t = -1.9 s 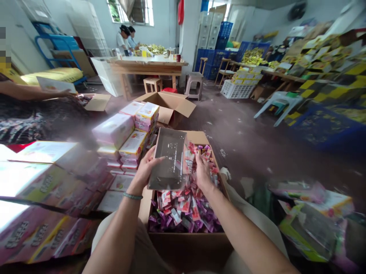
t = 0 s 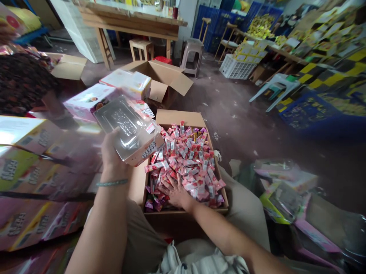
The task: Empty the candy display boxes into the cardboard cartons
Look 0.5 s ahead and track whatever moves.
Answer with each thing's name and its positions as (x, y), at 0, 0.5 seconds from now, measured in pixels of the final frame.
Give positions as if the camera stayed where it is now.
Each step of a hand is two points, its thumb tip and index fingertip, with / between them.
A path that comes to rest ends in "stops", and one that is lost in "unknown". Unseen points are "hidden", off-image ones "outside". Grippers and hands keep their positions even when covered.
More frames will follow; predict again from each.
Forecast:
right hand: (164, 201)/(158, 187) (157, 168)/(156, 155)

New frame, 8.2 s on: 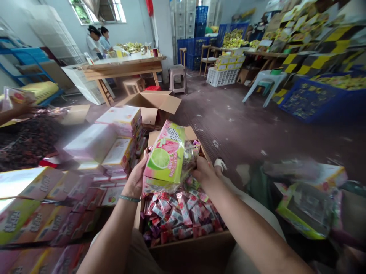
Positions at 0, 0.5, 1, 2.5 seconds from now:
green candy display box with clear lid: (168, 158) (153, 160) (145, 170) (100, 162)
pile of green candy packets: (188, 164) (173, 170) (182, 178) (181, 159)
left hand: (150, 156)/(156, 152) (131, 156)/(139, 152) unknown

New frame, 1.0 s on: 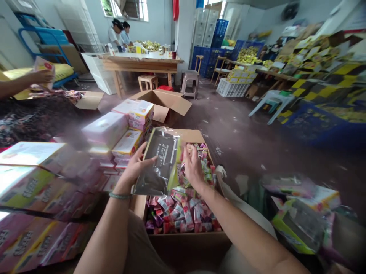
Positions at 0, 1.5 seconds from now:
green candy display box with clear lid: (161, 161) (120, 147)
pile of green candy packets: (194, 174) (188, 159)
right hand: (183, 152)/(181, 151) (149, 165)/(146, 154)

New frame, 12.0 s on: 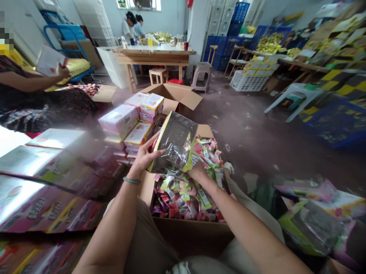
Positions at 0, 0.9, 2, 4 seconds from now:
green candy display box with clear lid: (174, 145) (177, 151) (173, 153) (137, 146)
pile of green candy packets: (192, 183) (193, 182) (194, 184) (185, 174)
left hand: (166, 151)/(161, 131) (167, 153)/(166, 135) (163, 151)/(166, 140) (126, 146)/(129, 144)
right hand: (185, 164)/(188, 158) (167, 180)/(164, 177) (182, 173)/(179, 176) (200, 166)/(196, 157)

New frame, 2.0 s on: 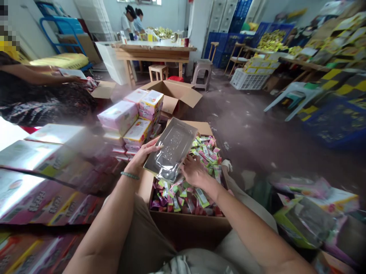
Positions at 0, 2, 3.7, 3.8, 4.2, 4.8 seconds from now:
green candy display box with clear lid: (171, 149) (136, 142) (135, 146) stops
pile of green candy packets: (192, 179) (183, 170) (182, 158) (182, 158) (180, 159) (183, 167)
left hand: (161, 147)/(165, 137) (124, 142)/(128, 140) (124, 146)/(125, 141) (125, 144)/(127, 140) (123, 145)/(125, 140) (125, 145)/(129, 141)
right hand: (180, 170)/(177, 172) (198, 163)/(194, 154) (191, 131)/(189, 129) (194, 129)/(193, 127) (170, 131)/(173, 131) (170, 146)/(171, 144)

